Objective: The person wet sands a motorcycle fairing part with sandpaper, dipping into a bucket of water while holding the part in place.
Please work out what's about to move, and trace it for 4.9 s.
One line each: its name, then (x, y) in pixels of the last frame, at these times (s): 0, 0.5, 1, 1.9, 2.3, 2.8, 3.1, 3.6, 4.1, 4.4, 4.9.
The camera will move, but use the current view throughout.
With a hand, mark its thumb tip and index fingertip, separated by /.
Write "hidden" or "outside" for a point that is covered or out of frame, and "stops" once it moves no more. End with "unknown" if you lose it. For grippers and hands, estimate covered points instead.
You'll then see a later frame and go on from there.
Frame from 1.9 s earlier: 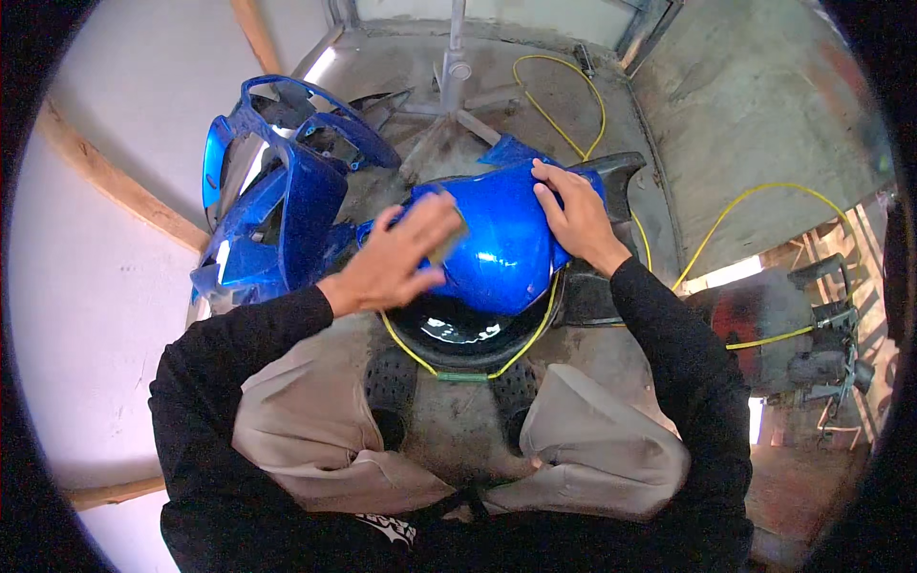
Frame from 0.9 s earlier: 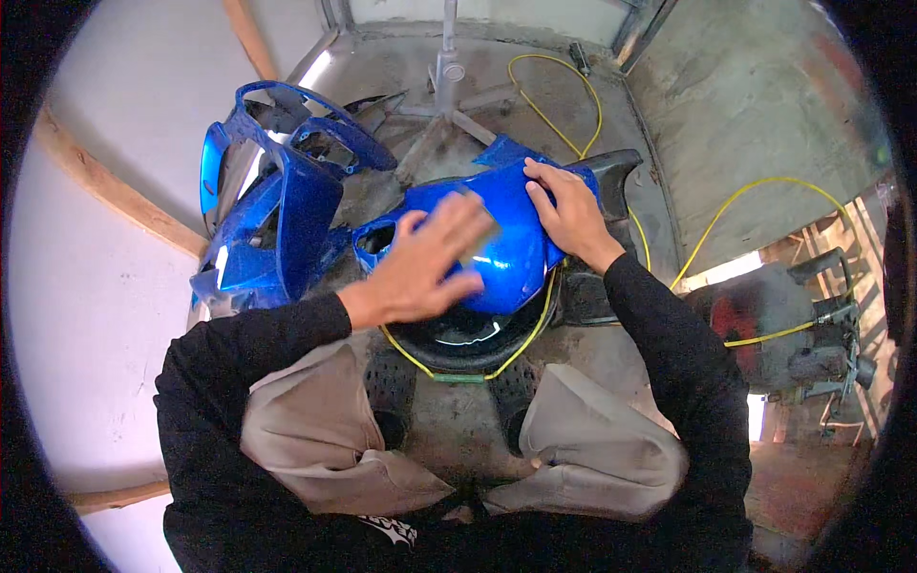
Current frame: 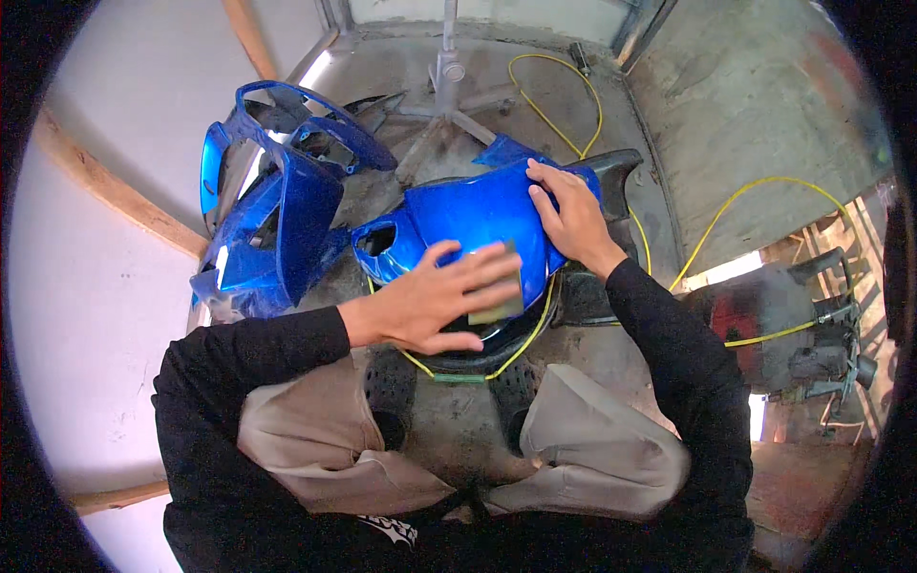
dark sandpaper sheet: (496, 286) (482, 301) (449, 221) (461, 230) (488, 238) (520, 292) (526, 251) (530, 253) (511, 189) (527, 299) (505, 238)
left hand: (468, 330)/(506, 275) (454, 337)/(494, 289) (454, 281)/(456, 214) (466, 301)/(484, 233) (481, 301)/(505, 235) (492, 339)/(515, 295) (505, 317)/(527, 264) (506, 288)/(524, 237) (516, 254)/(525, 198) (490, 347)/(522, 298) (492, 321)/(521, 259)
right hand: (534, 188)/(532, 167) (534, 188)/(534, 165) (533, 188)/(532, 163) (532, 190)/(534, 166) (549, 188)/(546, 171) (552, 191)/(543, 175) stops

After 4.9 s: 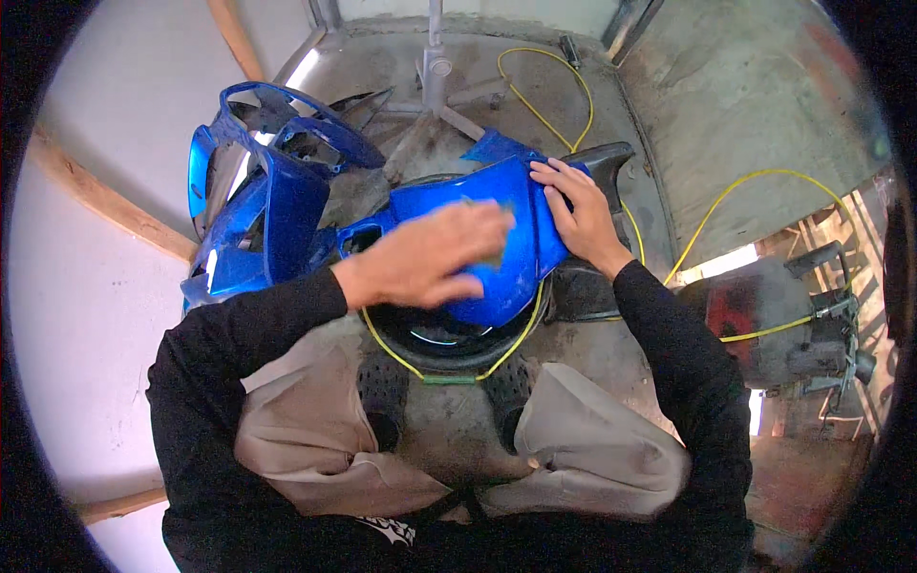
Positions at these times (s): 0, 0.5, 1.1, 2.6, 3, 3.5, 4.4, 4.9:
dark sandpaper sheet: (493, 236) (476, 203) (502, 300) (499, 252) (494, 227) (514, 290) (475, 287) (416, 216)
left hand: (481, 321)/(509, 258) (490, 280)/(499, 206) (466, 349)/(508, 304) (483, 316)/(511, 261) (487, 301)/(508, 240) (479, 335)/(515, 294) (447, 336)/(480, 278) (441, 276)/(431, 204)

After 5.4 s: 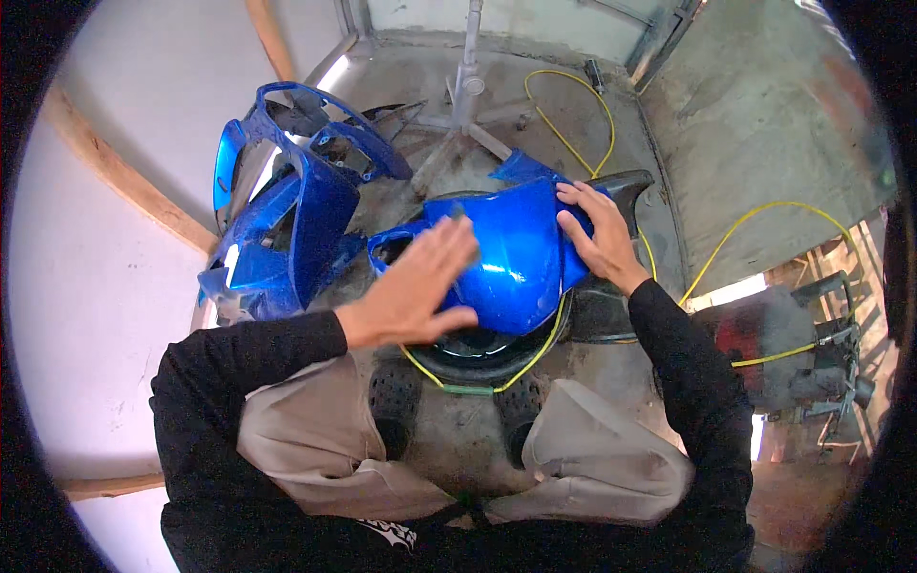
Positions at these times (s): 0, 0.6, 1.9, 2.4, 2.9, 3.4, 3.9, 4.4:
dark sandpaper sheet: (458, 244) (495, 302) (484, 298) (458, 237) (451, 226) (444, 224) (475, 241) (497, 277)
left hand: (471, 320)/(478, 242) (471, 346)/(503, 286) (463, 331)/(496, 276) (465, 301)/(481, 241) (469, 276)/(472, 212) (466, 270)/(459, 209) (487, 306)/(494, 238) (483, 340)/(509, 274)
right hand: (558, 215)/(564, 193) (537, 238)/(567, 188) (540, 228)/(564, 186) stops

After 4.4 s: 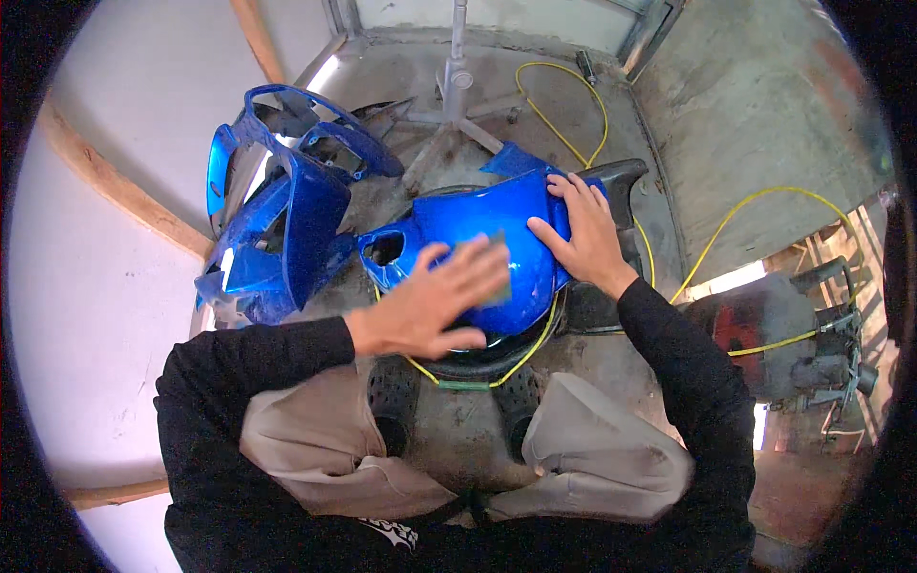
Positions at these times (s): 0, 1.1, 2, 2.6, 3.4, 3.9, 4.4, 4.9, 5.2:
dark sandpaper sheet: (489, 271) (469, 246) (474, 222) (523, 311) (526, 305) (521, 278) (524, 299) (530, 303) (545, 281)
left hand: (477, 335)/(501, 268) (468, 305)/(481, 238) (484, 301)/(501, 233) (493, 353)/(533, 304) (500, 344)/(537, 310) (506, 325)/(531, 303) (508, 334)/(531, 315) (516, 341)/(522, 328) (528, 323)/(540, 307)
right hand: (531, 220)/(556, 174) (531, 219)/(556, 174) (534, 217)/(555, 174) (541, 211)/(553, 180) (552, 202)/(549, 181) stops

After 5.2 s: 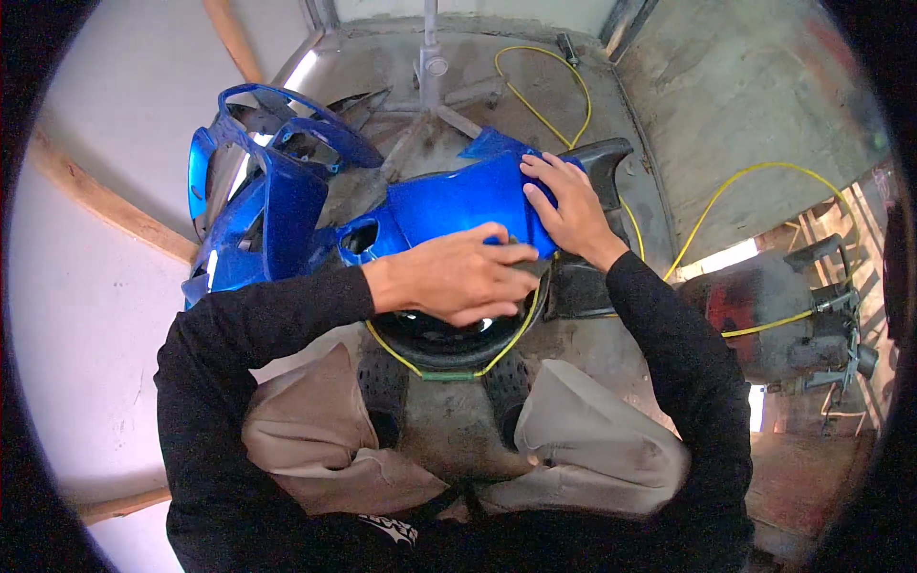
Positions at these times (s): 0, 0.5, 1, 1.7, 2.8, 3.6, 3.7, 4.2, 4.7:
dark sandpaper sheet: (524, 266) (527, 269) (508, 292) (505, 301) (501, 298) (497, 294) (492, 294) (514, 285) (496, 212)
left hand: (508, 310)/(521, 294) (511, 307)/(526, 289) (496, 327)/(507, 308) (482, 341)/(506, 311) (495, 335)/(498, 315) (476, 326)/(499, 305) (470, 326)/(493, 306) (496, 318)/(517, 299) (496, 252)/(518, 223)

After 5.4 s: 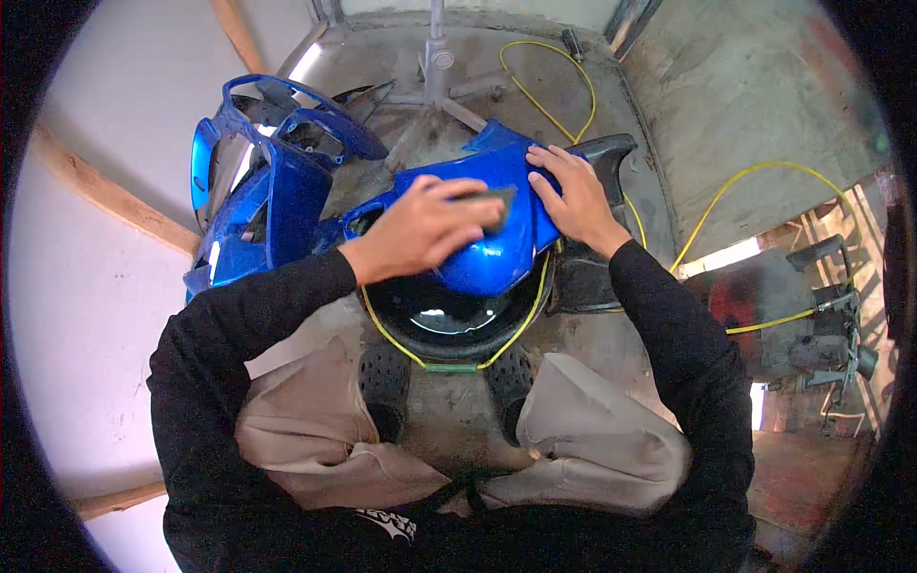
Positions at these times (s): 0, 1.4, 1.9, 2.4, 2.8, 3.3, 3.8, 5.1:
dark sandpaper sheet: (491, 211) (465, 232) (483, 280) (489, 299) (485, 288) (481, 293) (452, 225) (446, 210)
left hand: (479, 248)/(500, 226) (443, 269)/(470, 232) (444, 298)/(481, 276) (446, 312)/(482, 296) (441, 304)/(476, 284) (442, 306)/(480, 291) (438, 267)/(469, 234) (435, 254)/(461, 221)

